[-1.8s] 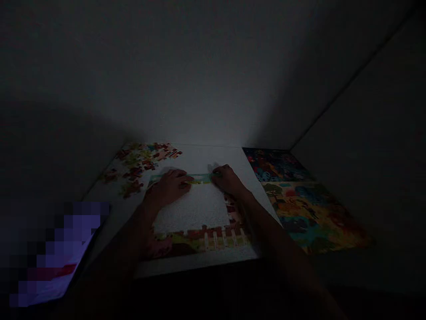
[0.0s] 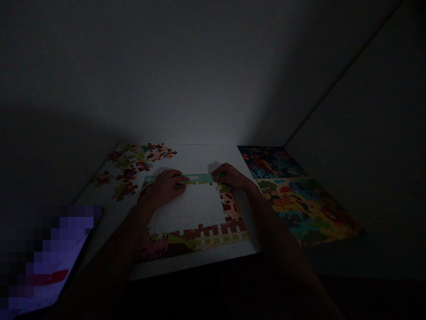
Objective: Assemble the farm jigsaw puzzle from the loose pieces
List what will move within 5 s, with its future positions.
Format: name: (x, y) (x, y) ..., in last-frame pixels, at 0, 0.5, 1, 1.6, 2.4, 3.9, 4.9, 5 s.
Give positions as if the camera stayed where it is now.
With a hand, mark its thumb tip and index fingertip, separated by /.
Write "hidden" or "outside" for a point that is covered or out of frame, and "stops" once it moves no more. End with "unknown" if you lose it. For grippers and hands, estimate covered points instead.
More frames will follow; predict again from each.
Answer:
left hand: (183, 185)/(187, 181) (181, 187)/(186, 178) (161, 207)/(164, 191) (153, 207)/(159, 199) (141, 205)/(147, 186) (152, 205)/(157, 200) stops
right hand: (214, 180)/(211, 175) (214, 180)/(212, 176) (212, 182)/(213, 176) (207, 177)/(206, 176) (143, 177)/(141, 178) (126, 185)/(130, 177) (131, 174)/(139, 165) (136, 172)/(145, 165)

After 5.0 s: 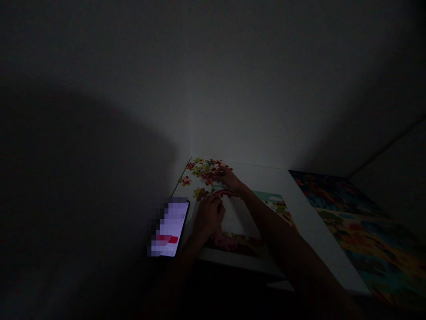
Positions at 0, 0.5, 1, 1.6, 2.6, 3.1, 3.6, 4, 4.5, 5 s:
dark red jigsaw piece: (208, 179) (231, 186) (236, 182) (242, 179) (245, 177) stops
barn window jigsaw piece: (228, 168) (228, 168) (228, 168) (228, 168) (228, 168) (226, 170) (228, 172) (230, 173) (236, 183) (236, 190)
right hand: (212, 178)/(217, 174) (233, 185)/(236, 181) (238, 181)/(241, 178) (243, 176)/(245, 176) (236, 169)/(238, 167) (224, 170)/(230, 169) (225, 174)/(234, 169) (231, 174)/(232, 169) (237, 183)/(236, 179) (239, 192)/(238, 184)

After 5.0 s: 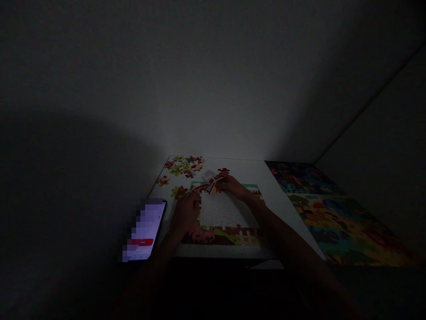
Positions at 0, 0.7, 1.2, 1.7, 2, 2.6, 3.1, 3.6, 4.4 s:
barn window jigsaw piece: (213, 186) (209, 189) (206, 189) stops
right hand: (217, 187)/(215, 180) (213, 192)/(211, 181) (211, 192)/(213, 184) (209, 191)/(211, 187) (208, 191)/(210, 187) (208, 193)/(209, 190) (207, 199)/(206, 189) (208, 201)/(205, 191) (210, 201)/(209, 190)

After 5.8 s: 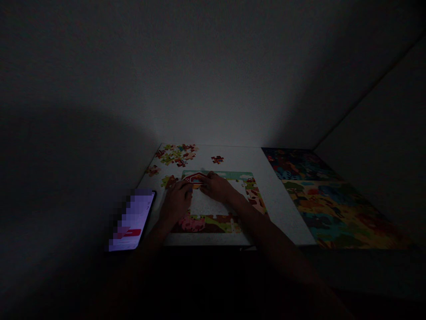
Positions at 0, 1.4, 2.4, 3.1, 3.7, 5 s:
right hand: (201, 188)/(197, 177) (231, 161)/(226, 160) (223, 166)/(219, 161) (223, 166)/(219, 162) (192, 162)/(189, 160) (154, 158)/(161, 155)

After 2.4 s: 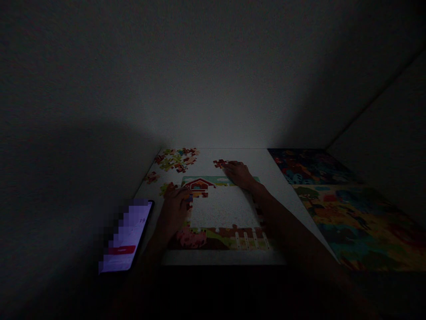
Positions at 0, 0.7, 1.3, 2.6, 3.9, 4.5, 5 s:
red and green barn wall jigsaw piece: (158, 159) (158, 159) (158, 159) (156, 162) (166, 157) (198, 168) (213, 178)
right hand: (226, 170)/(221, 164) (225, 171)/(221, 166) (192, 167)/(190, 165) (153, 164)/(161, 161) (166, 158)/(168, 159) (200, 167)/(200, 165) (213, 176)/(211, 174)

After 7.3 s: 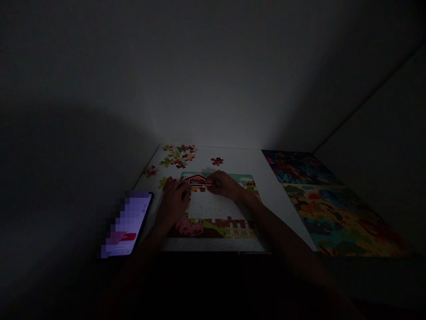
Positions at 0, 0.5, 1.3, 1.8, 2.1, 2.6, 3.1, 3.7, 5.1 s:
left hand: (188, 191)/(192, 187) (188, 191)/(193, 187) (188, 191)/(192, 187) (187, 191)/(192, 187) (188, 191)/(192, 187) (188, 191)/(192, 188) (188, 191)/(193, 187) (185, 188)/(191, 186) (212, 188)/(216, 184)
right hand: (210, 189)/(206, 182) (207, 190)/(206, 184) (207, 191)/(205, 185) (207, 191)/(205, 187) (207, 191)/(204, 187) (206, 191)/(203, 186) (206, 191)/(204, 187) (223, 175)/(218, 173) (219, 177)/(217, 174)

